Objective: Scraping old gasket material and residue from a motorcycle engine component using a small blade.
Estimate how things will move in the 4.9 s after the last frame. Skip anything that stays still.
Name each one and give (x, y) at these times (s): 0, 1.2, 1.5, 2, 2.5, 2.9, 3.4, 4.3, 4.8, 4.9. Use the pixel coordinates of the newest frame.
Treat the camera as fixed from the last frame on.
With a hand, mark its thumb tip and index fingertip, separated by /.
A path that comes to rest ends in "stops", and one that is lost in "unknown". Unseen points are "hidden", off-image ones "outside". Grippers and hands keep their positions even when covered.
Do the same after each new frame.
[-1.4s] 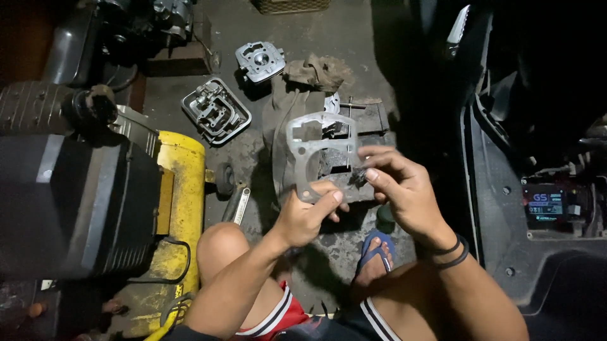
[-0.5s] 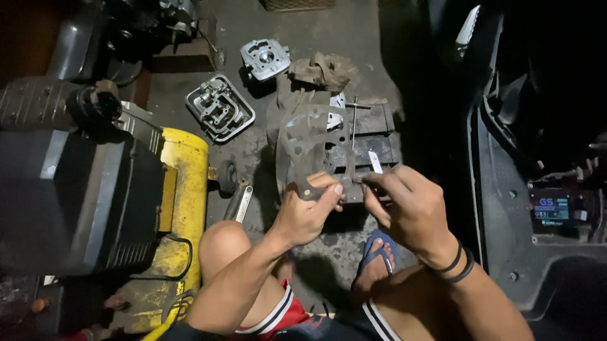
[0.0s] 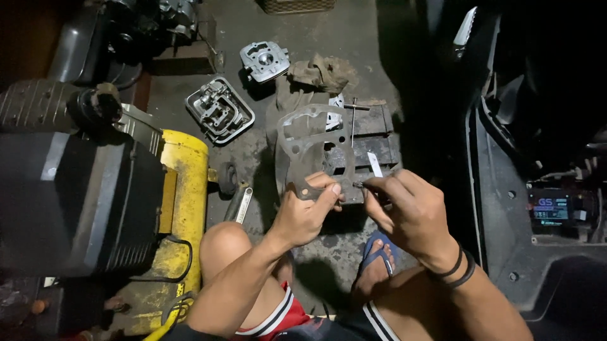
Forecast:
grey metal cylinder gasket: (317, 153) (315, 152) (317, 155) (315, 153) (312, 152) (313, 151) (314, 152) (306, 147) (315, 149) (316, 151)
small dark scraper blade: (359, 186) (352, 192) (360, 182) (354, 188) (356, 185) (350, 191) (357, 181) (376, 167) (355, 187) (372, 169)
right hand: (367, 186)/(369, 184) (354, 195)/(358, 191) (366, 181)/(369, 179) (353, 189)/(365, 190) (357, 185)/(363, 183) (354, 189)/(358, 191) (358, 181)/(366, 180) (386, 169)/(385, 167) (363, 185)/(362, 182) (373, 168)/(375, 166)

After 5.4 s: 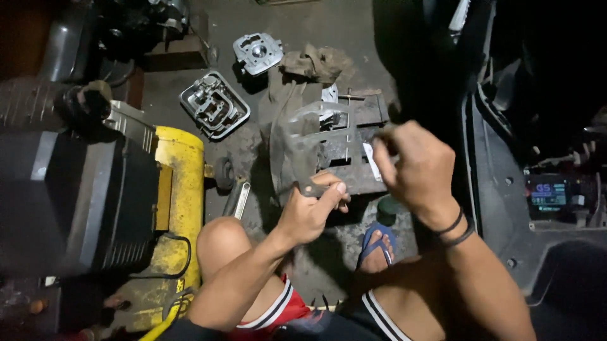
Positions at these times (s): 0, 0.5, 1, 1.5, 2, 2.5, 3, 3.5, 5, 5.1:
grey metal cylinder gasket: (322, 150) (312, 144) (307, 156) (304, 160) (300, 159) (299, 159) (300, 160) (306, 161) (311, 164) (310, 166)
small dark scraper blade: (377, 138) (358, 169) (374, 157) (360, 172) (360, 171) (355, 170) (351, 178) (355, 172) (349, 190) (356, 177)
left hand: (346, 186)/(345, 208) (335, 180)/(349, 189) (341, 187)/(343, 201) (341, 185)/(343, 208) (336, 184)/(341, 204) (336, 185)/(339, 204) (334, 183)/(338, 204) (339, 184)/(340, 207) (342, 190)/(338, 212) (342, 190)/(339, 213)
right hand: (377, 137)/(381, 138) (369, 164)/(365, 166) (383, 159)/(380, 155) (368, 174)/(366, 167) (368, 172)/(365, 169) (362, 173)/(362, 165) (352, 181)/(354, 177) (360, 171)/(364, 171) (352, 188)/(357, 189) (357, 178)/(362, 178)

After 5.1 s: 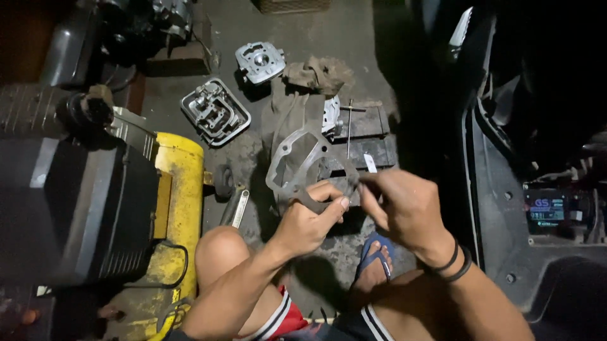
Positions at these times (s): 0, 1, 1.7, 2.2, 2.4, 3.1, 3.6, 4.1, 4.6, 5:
right hand: (359, 184)/(363, 185) (362, 186)/(363, 185) (365, 185)/(366, 180) (363, 188)/(363, 183) (369, 182)/(368, 176) (368, 181)/(368, 176) (369, 180)/(371, 175) (363, 188)/(364, 183) (359, 192)/(359, 186) (363, 184)/(365, 178)

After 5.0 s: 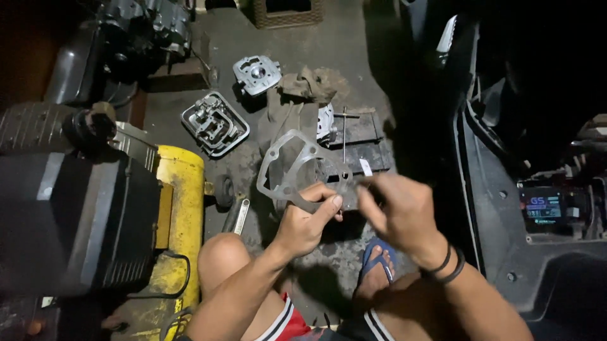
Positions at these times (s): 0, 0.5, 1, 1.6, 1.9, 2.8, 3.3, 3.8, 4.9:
grey metal cylinder gasket: (304, 170) (307, 171) (306, 171) (306, 171) (306, 171) (309, 170) (310, 172) (312, 170) (316, 175)
small dark scraper blade: (358, 185) (346, 196) (358, 188) (348, 195) (359, 187) (361, 184) (349, 180) (364, 181) (354, 191)
right hand: (357, 189)/(359, 183) (352, 195)/(353, 192) (356, 192)/(366, 193) (353, 198)/(356, 193) (357, 190)/(362, 187) (359, 188)/(364, 186) (353, 184)/(358, 181) (372, 183)/(370, 178) (357, 196)/(366, 196)

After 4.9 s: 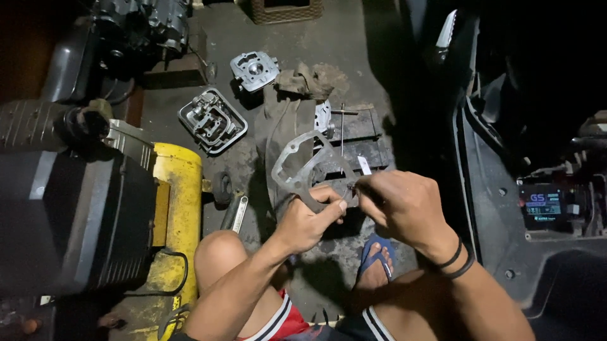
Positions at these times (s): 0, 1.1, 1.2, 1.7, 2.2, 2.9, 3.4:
grey metal cylinder gasket: (314, 171) (315, 171) (316, 170) (313, 170) (315, 171) (312, 167) (299, 163)
small dark scraper blade: (353, 187) (353, 193) (354, 195) (353, 186) (350, 199) (363, 181) (356, 177)
left hand: (343, 202)/(340, 221) (341, 203)/(338, 219) (342, 203)/(338, 219) (341, 200)/(338, 218) (341, 199)/(338, 220) (342, 199)/(339, 217) (329, 187)/(334, 197)
right hand: (356, 192)/(365, 192) (351, 195)/(369, 201) (353, 197)/(366, 201) (356, 189)/(364, 188) (352, 201)/(360, 201) (368, 181)/(368, 179) (362, 180)/(362, 175)

